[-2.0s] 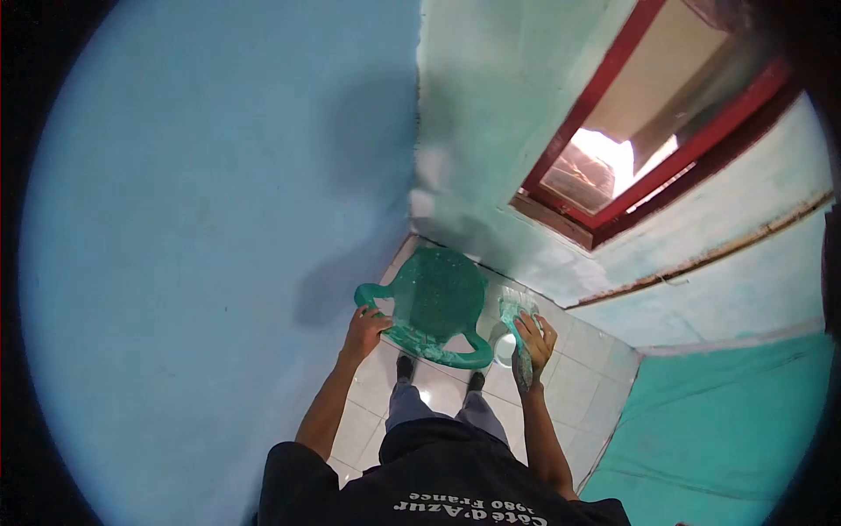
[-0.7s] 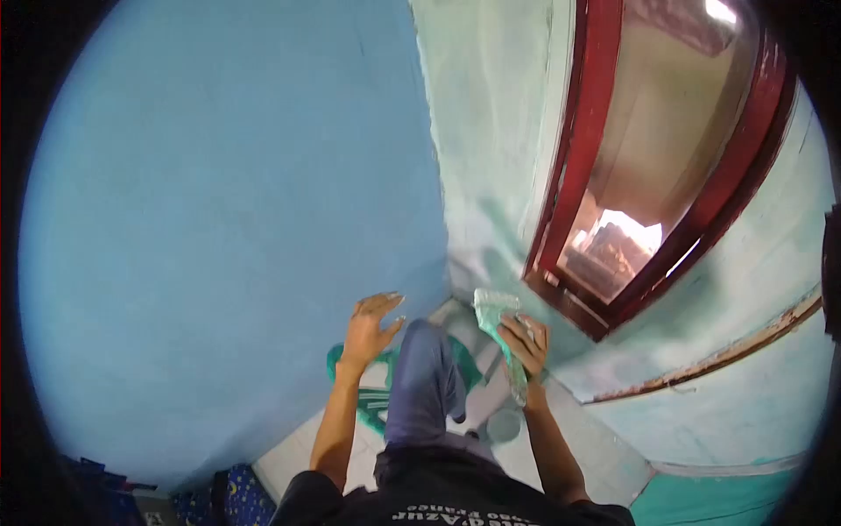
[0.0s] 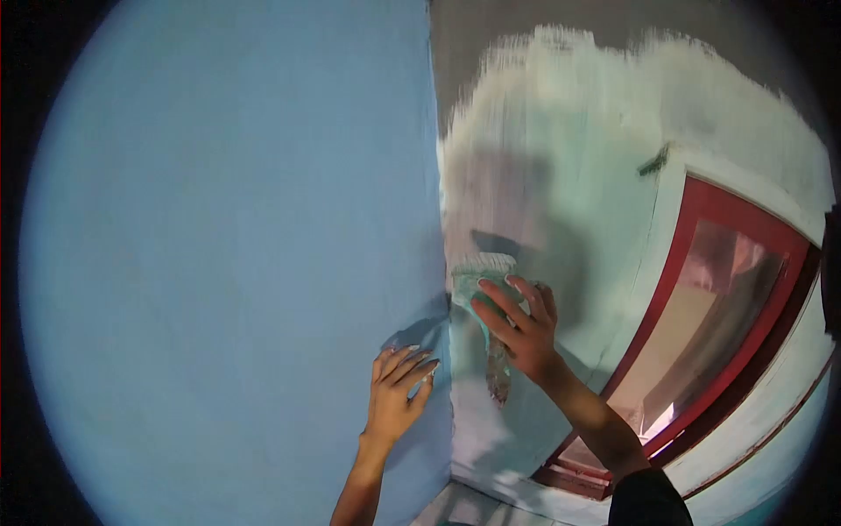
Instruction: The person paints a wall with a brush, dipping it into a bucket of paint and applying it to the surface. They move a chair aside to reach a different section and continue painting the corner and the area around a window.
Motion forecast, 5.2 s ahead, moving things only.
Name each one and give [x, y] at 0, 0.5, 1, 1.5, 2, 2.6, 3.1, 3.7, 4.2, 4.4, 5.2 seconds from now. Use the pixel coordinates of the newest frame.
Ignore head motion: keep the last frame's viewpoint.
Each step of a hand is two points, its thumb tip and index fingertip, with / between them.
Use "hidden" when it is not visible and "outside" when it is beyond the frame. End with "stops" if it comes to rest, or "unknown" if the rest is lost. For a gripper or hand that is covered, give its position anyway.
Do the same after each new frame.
green-handled paintbrush: [491, 316] [490, 243] [465, 289] [475, 330] [480, 343] [477, 354] [478, 305] [483, 305] [476, 313] [488, 362] [471, 308]
left hand: [429, 374]/[434, 360] [414, 273]/[422, 252] [408, 270]/[407, 241] [398, 292]/[398, 269] [401, 311]/[399, 296] [405, 340]/[403, 327] [407, 358]/[406, 346] [410, 370]/[411, 355] [406, 408]/[409, 384] [407, 408]/[409, 388] [404, 309]/[406, 284]
right hand: [485, 315]/[476, 300] [497, 249]/[471, 233] [484, 282]/[463, 262] [490, 327]/[467, 312] [493, 328]/[470, 314] [491, 338]/[467, 323] [494, 297]/[470, 278] [503, 300]/[476, 280] [505, 301]/[470, 290] [508, 347]/[481, 338] [491, 304]/[471, 282]

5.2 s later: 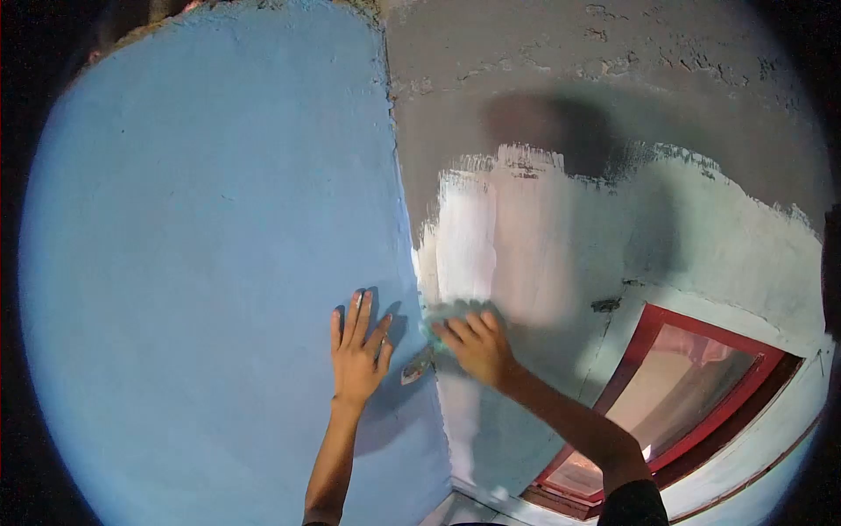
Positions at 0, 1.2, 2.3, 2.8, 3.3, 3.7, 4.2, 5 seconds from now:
green-handled paintbrush: [438, 339] [419, 302] [418, 296] [416, 317] [422, 348] [434, 389] [448, 363] [451, 399]
left hand: [383, 336]/[387, 317] [366, 366]/[366, 345] [373, 367]/[371, 342] [371, 366]/[370, 341] [360, 368]/[365, 340] [365, 367]/[367, 340] [370, 373]/[371, 352] [365, 386]/[369, 363]
right hand: [455, 338]/[440, 320] [441, 298]/[419, 278] [439, 304]/[414, 285] [434, 320]/[412, 303] [437, 351]/[422, 340] [450, 384]/[434, 375] [468, 357]/[446, 345] [466, 396]/[453, 389]

